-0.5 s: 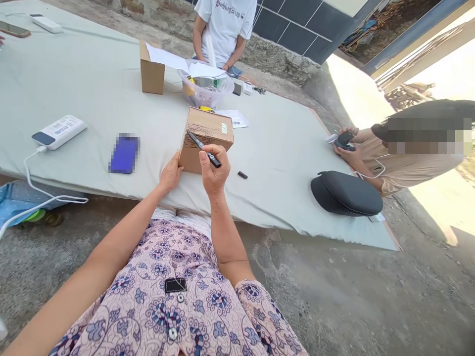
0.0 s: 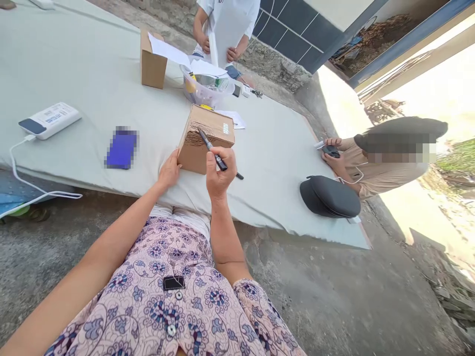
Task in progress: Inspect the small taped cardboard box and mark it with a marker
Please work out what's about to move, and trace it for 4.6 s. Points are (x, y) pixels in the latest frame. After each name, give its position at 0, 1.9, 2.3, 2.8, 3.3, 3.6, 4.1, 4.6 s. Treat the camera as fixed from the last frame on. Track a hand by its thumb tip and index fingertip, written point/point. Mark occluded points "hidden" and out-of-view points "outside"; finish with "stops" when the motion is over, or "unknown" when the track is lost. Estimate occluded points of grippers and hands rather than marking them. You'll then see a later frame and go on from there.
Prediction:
small taped cardboard box: (206, 140) (234, 139) (234, 139) (234, 139) (234, 139) (234, 139) (230, 140) (219, 133)
black marker pen: (212, 149) (224, 164) stops
smartphone with purple screen: (122, 148) hidden (206, 152) (199, 153) (119, 147) (120, 147) stops
right hand: (212, 153)/(208, 152) (218, 169)/(214, 162) (199, 195)/(198, 171) (193, 193)/(189, 175) (213, 173)/(210, 170) (208, 170)/(211, 164) (198, 172)/(206, 161) (199, 166)/(204, 156)

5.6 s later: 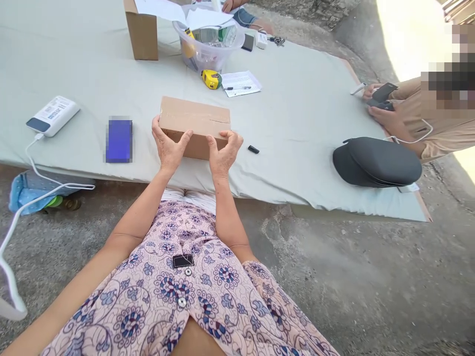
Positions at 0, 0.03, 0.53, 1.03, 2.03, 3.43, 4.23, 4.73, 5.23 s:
small taped cardboard box: (195, 128) (195, 128) (192, 131) (194, 132) (208, 127) (200, 125) (217, 122) (223, 120) (228, 117)
right hand: (208, 134)/(219, 134) (211, 134)/(220, 133) (224, 145)/(226, 141) (222, 148)/(224, 142) (225, 140)/(225, 152) (207, 145)/(212, 135) (221, 150)/(224, 144) (207, 153)/(224, 138) (220, 153)/(224, 144)

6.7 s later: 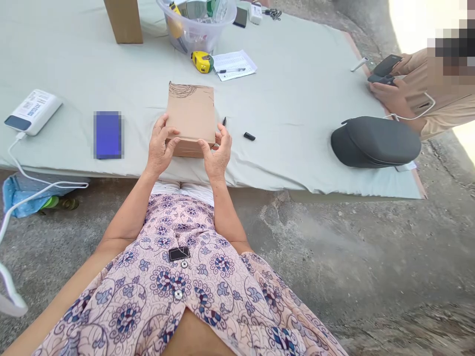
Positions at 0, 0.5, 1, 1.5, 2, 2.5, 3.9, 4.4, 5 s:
small taped cardboard box: (191, 119) (191, 119) (189, 117) (178, 116) (183, 113) (182, 119) (183, 123) (182, 129) (187, 125)
left hand: (180, 141)/(178, 133) (184, 145)/(178, 131) (187, 149)/(177, 128) (178, 140)/(155, 111) (168, 136)/(169, 129) (178, 141)/(160, 125) unknown
right hand: (198, 139)/(216, 124) (196, 144)/(208, 131) (198, 147)/(208, 131) (180, 155)/(180, 141) (205, 129)/(233, 110) (189, 141)/(223, 118) (206, 148)/(222, 116) (218, 133)/(216, 122) (226, 135)/(222, 130)

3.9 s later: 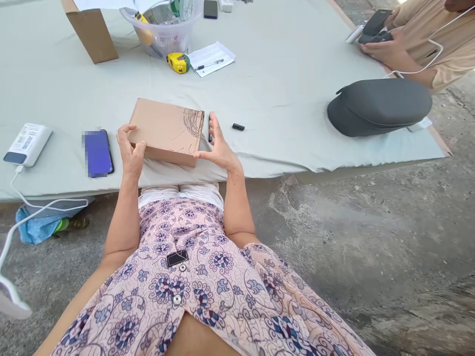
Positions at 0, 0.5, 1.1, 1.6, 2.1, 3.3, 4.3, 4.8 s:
small taped cardboard box: (166, 131) (167, 136) (170, 132) (174, 116) (166, 127) (166, 124) (172, 131) (179, 107)
right hand: (193, 150)/(204, 116) (201, 134)/(200, 123) (208, 134)/(206, 129) (212, 137)/(206, 130) (187, 141)/(190, 127) (200, 146)/(196, 142) (209, 145)/(225, 121) (212, 142)/(224, 123)

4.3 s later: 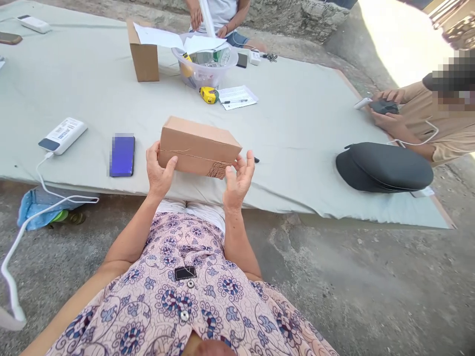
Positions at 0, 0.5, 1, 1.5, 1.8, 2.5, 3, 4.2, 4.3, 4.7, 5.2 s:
small taped cardboard box: (198, 148) (211, 130) (209, 136) (212, 131) (209, 133) (202, 162) (201, 164) (192, 148) (189, 146) (198, 134) (197, 139)
left hand: (176, 156)/(161, 141) (179, 158)/(165, 147) (182, 160)/(170, 146) (180, 160)/(170, 148) (175, 161)/(166, 154) (177, 160)/(168, 145) (185, 162)/(168, 138) (173, 153)/(163, 140) (173, 151)/(156, 132) (178, 157)/(175, 144) (189, 163)/(177, 143)
right hand: (229, 168)/(247, 151) (233, 166)/(247, 152) (225, 167)/(238, 156) (217, 167)/(239, 160) (219, 167)/(235, 163) (229, 167)/(244, 155) (222, 164)/(235, 151) (216, 166)/(218, 164) (207, 170)/(214, 160) (203, 171)/(198, 163) (199, 164)/(217, 147)

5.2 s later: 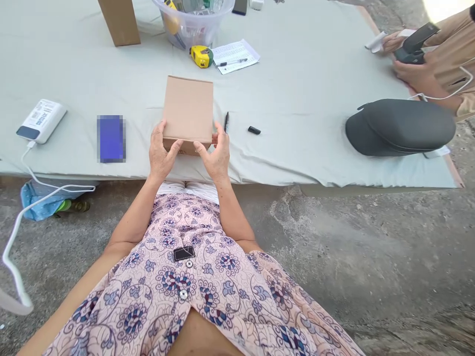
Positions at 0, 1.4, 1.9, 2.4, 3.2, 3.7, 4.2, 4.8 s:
small taped cardboard box: (189, 114) (192, 117) (191, 110) (184, 112) (188, 114) (188, 114) (182, 114) (189, 124)
left hand: (182, 142)/(167, 121) (150, 131)/(157, 128) (169, 135)/(165, 115) (163, 130)/(164, 116) (179, 136)/(163, 114) (175, 136)/(159, 112) (185, 146)/(161, 118) (167, 135)/(163, 113)
right hand: (193, 142)/(212, 121) (201, 147)/(199, 127) (191, 141)/(183, 130) (201, 141)/(199, 131) (197, 144)/(196, 136) (193, 144)/(194, 136) (190, 150)/(182, 136) (208, 129)/(235, 105)

